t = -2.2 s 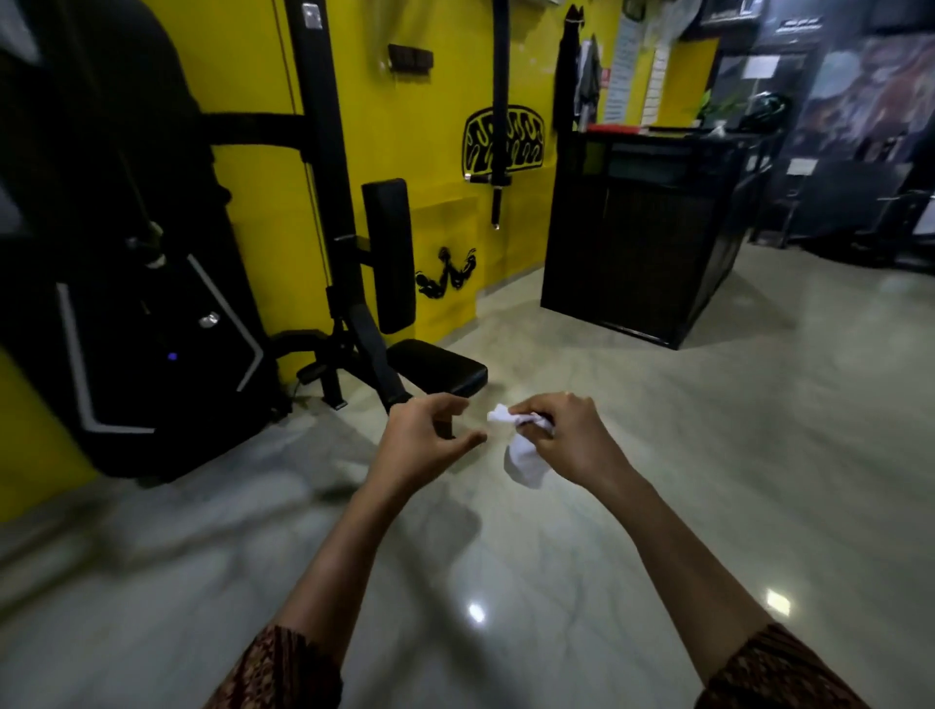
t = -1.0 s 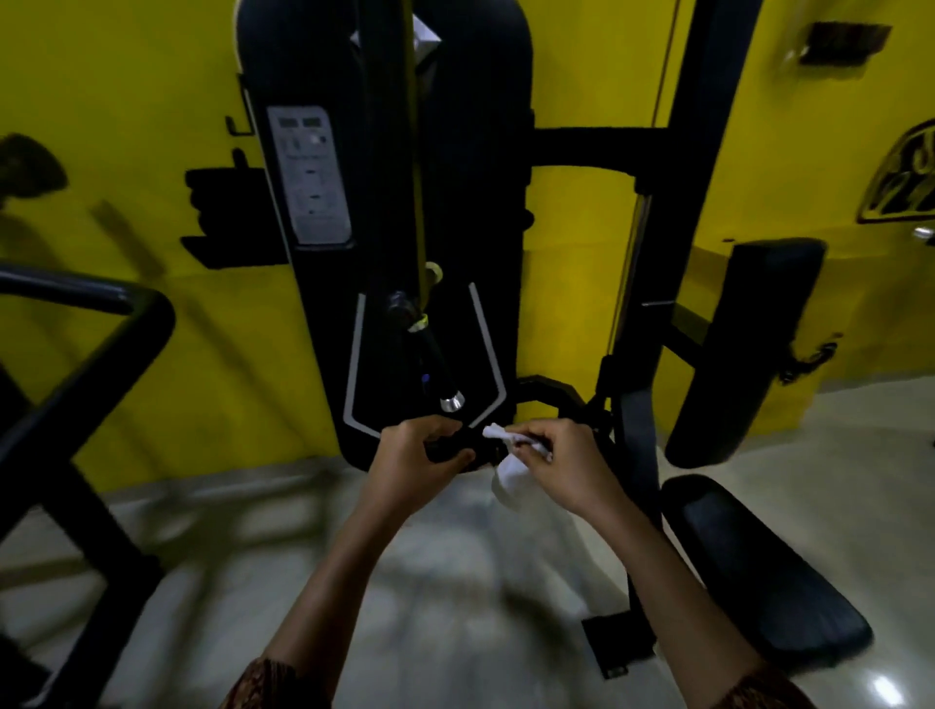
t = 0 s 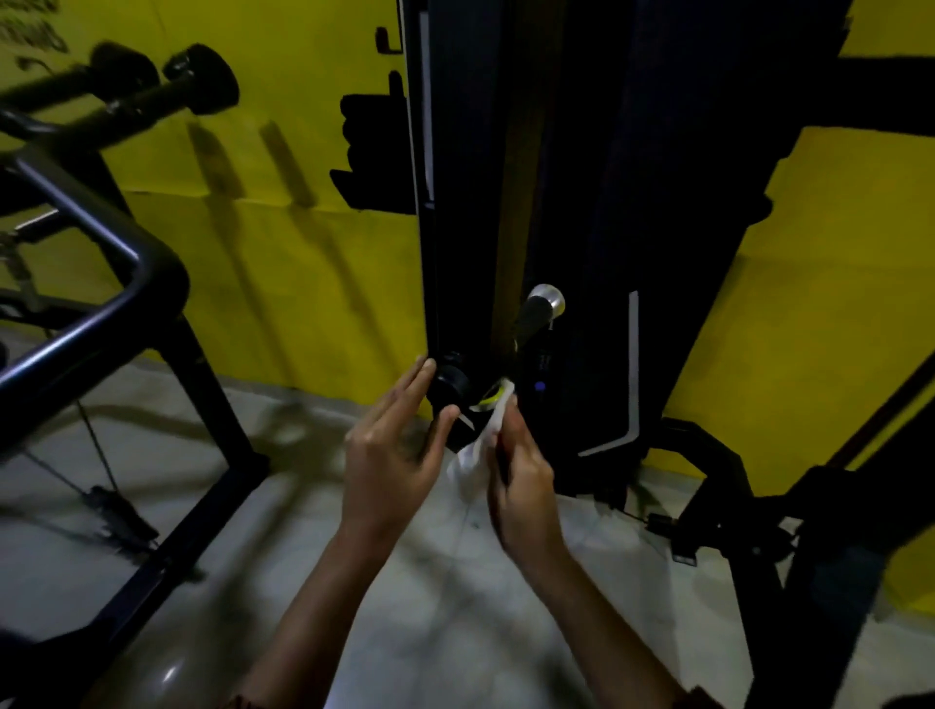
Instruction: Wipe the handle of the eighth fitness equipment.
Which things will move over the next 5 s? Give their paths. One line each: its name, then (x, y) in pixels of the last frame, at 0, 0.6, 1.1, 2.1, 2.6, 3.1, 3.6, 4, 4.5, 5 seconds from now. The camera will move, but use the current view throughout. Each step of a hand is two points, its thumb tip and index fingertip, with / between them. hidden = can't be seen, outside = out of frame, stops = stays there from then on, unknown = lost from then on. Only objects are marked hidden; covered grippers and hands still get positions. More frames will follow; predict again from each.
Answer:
white cleaning wipe: (481, 443) (485, 465) (488, 442) (509, 426) (489, 428) (475, 433) (515, 425) (533, 503) (519, 454) (475, 475)
right hand: (486, 431)/(505, 394) (501, 483)/(493, 446) (495, 491)/(477, 462) (512, 444)/(509, 403) (499, 464)/(499, 422) (515, 467)/(483, 429) (529, 438)/(521, 397) (548, 505)/(535, 472) (530, 482)/(504, 472) (499, 491)/(470, 465)

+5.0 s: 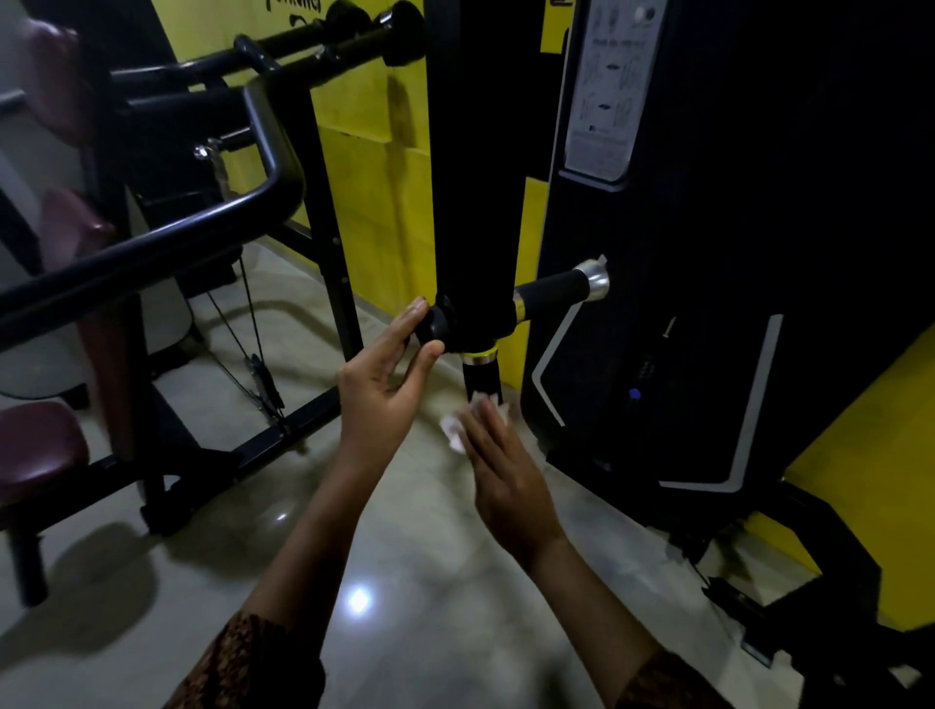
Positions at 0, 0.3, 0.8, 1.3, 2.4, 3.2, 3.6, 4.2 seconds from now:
white cleaning wipe: (465, 425) (464, 456) (508, 489) (500, 486) (587, 280) (540, 275) (549, 297) (552, 267)
left hand: (443, 349)/(414, 296) (441, 347)/(416, 297) (444, 344)/(418, 296) (440, 345)/(412, 299) (483, 318)/(444, 265) (484, 320)/(449, 274) stops
right hand: (482, 449)/(463, 414) (483, 463)/(472, 432) (511, 526)/(498, 493) (514, 493)/(512, 457) (616, 320)/(591, 273) (551, 292)/(541, 258) (558, 355)/(534, 300) (591, 318)/(533, 279)

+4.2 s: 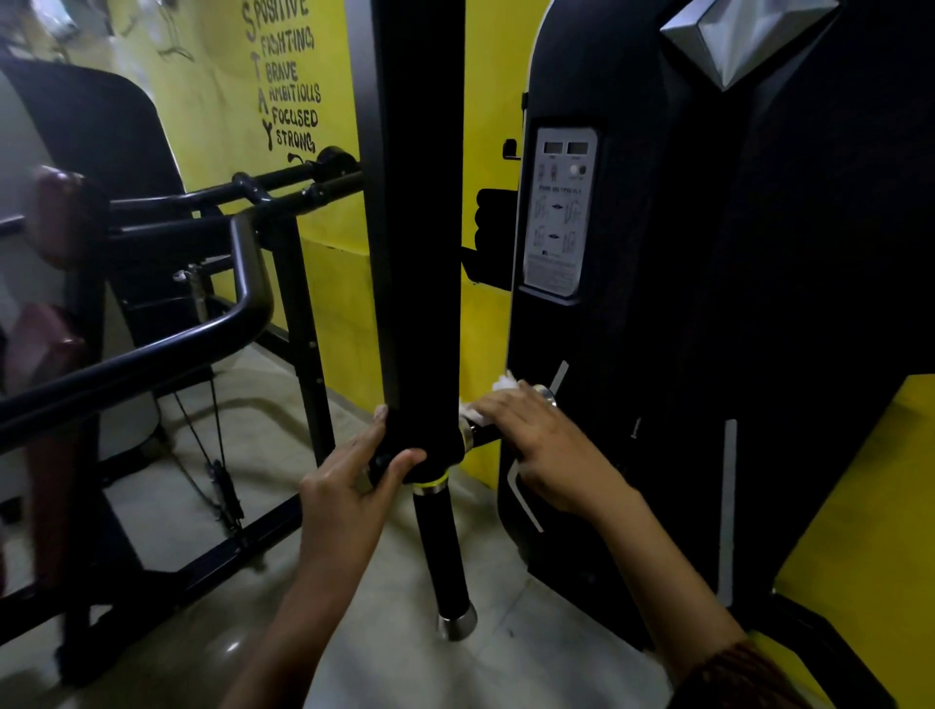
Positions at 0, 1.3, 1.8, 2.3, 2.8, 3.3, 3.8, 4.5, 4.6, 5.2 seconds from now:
white cleaning wipe: (494, 395) (509, 410) (467, 412) (477, 403) (508, 400) (565, 378) (521, 406) (515, 397) (504, 403) (517, 383)
right hand: (533, 444)/(477, 406) (494, 475)/(486, 422) (489, 481)/(459, 411) (511, 465)/(475, 402) (497, 455)/(460, 389) (588, 396)/(560, 352) (515, 477)/(519, 404) (515, 414)/(508, 382) (509, 433)/(489, 396) (544, 412)/(512, 360)

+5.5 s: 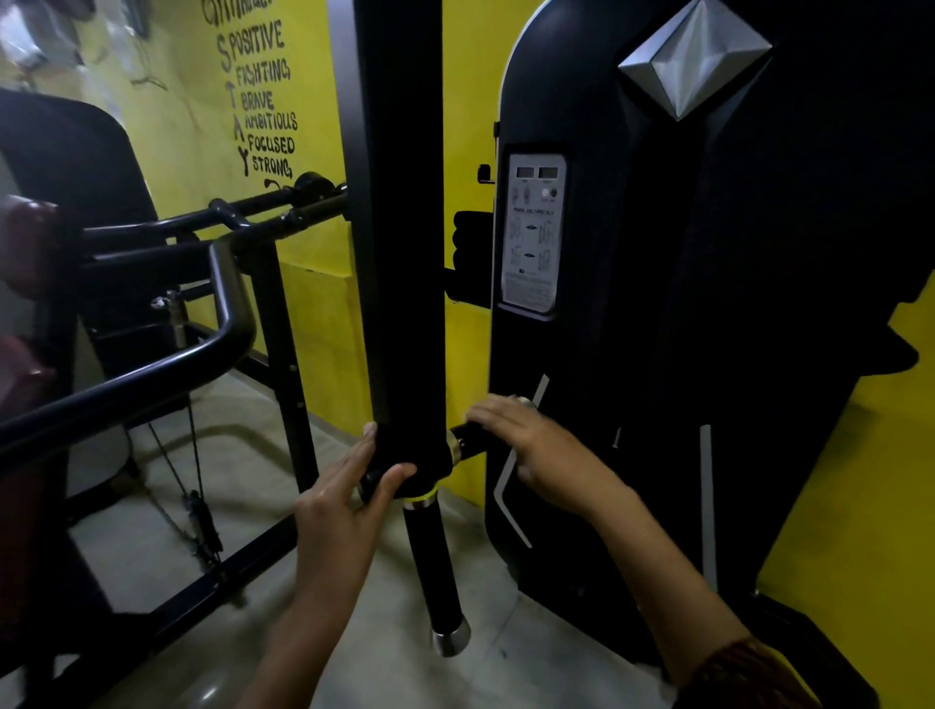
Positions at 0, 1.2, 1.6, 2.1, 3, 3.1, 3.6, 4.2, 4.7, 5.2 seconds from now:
white cleaning wipe: (522, 402) (452, 475) (487, 409) (478, 404) (430, 589) (439, 620) (409, 634) (459, 582) (427, 577) (396, 571)
right hand: (538, 438)/(479, 395) (468, 497)/(478, 443) (493, 475)/(463, 419) (482, 433)/(464, 428) (470, 661)/(424, 598) (477, 671)/(432, 615) (444, 671)/(415, 648) (466, 654)/(460, 588) (467, 641)/(445, 607) (404, 624)/(403, 582)

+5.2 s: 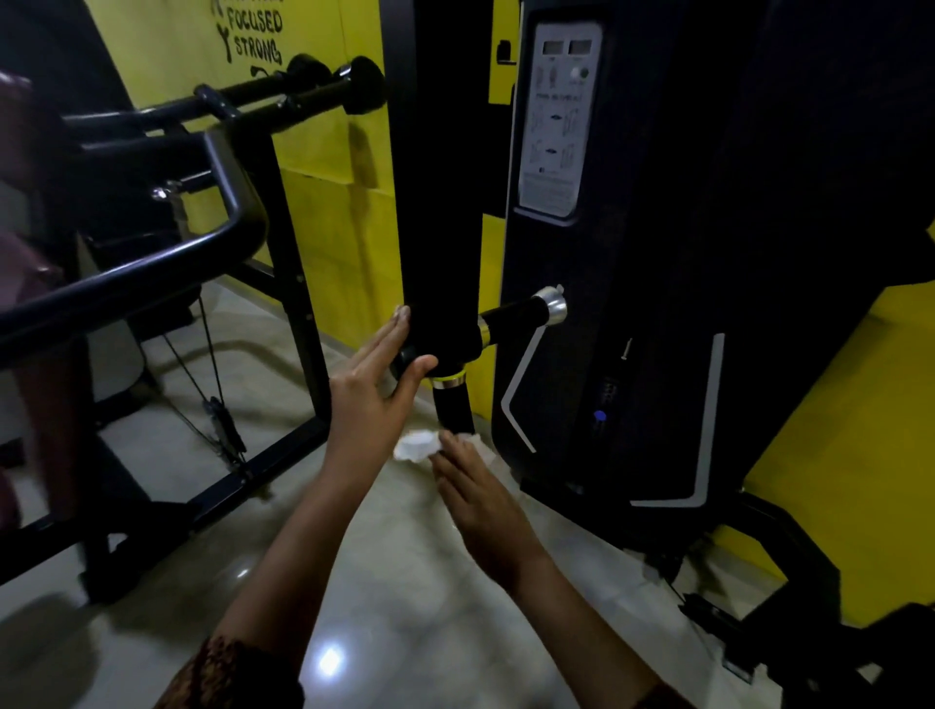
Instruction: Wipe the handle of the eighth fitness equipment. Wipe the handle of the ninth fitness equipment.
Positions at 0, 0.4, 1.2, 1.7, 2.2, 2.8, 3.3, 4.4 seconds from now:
white cleaning wipe: (428, 446) (504, 413) (545, 476) hidden hidden hidden hidden hidden
left hand: (433, 357)/(402, 308) (432, 356)/(402, 309) (437, 399)/(425, 344) outside unknown
right hand: (439, 488)/(434, 456) (487, 467)/(481, 419) (537, 492)/(560, 450) unknown

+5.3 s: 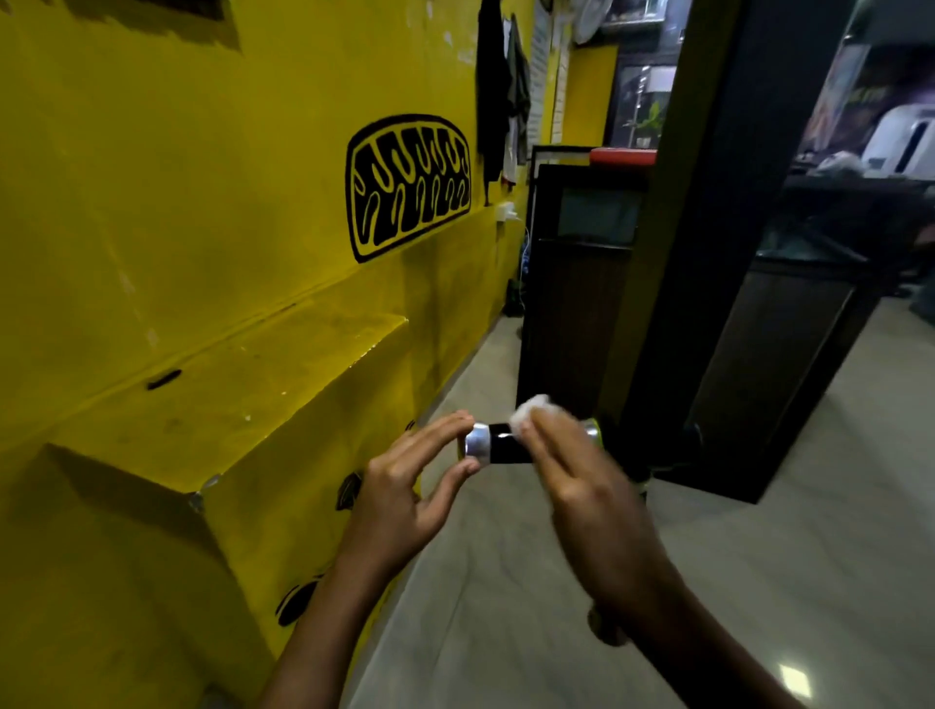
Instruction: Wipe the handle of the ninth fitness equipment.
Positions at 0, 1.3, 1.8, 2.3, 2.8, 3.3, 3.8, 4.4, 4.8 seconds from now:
white cleaning wipe: (530, 415) (514, 477) (565, 441) (501, 450) (498, 460) (559, 416) (551, 422) (568, 432) (542, 418)
left hand: (477, 456)/(473, 418) (473, 463)/(467, 416) (475, 463)/(469, 414) (474, 468)/(470, 413) (472, 452)/(459, 401) (478, 460)/(475, 414) (482, 461)/(479, 415) (473, 462)/(469, 413) (476, 465)/(470, 415)
right hand: (551, 465)/(535, 419) (549, 483)/(534, 441) (571, 555)/(555, 469) (515, 516)/(497, 440) (524, 503)/(509, 463) (579, 514)/(566, 440) (581, 486)/(572, 422) (585, 532)/(577, 453) (563, 486)/(555, 420)

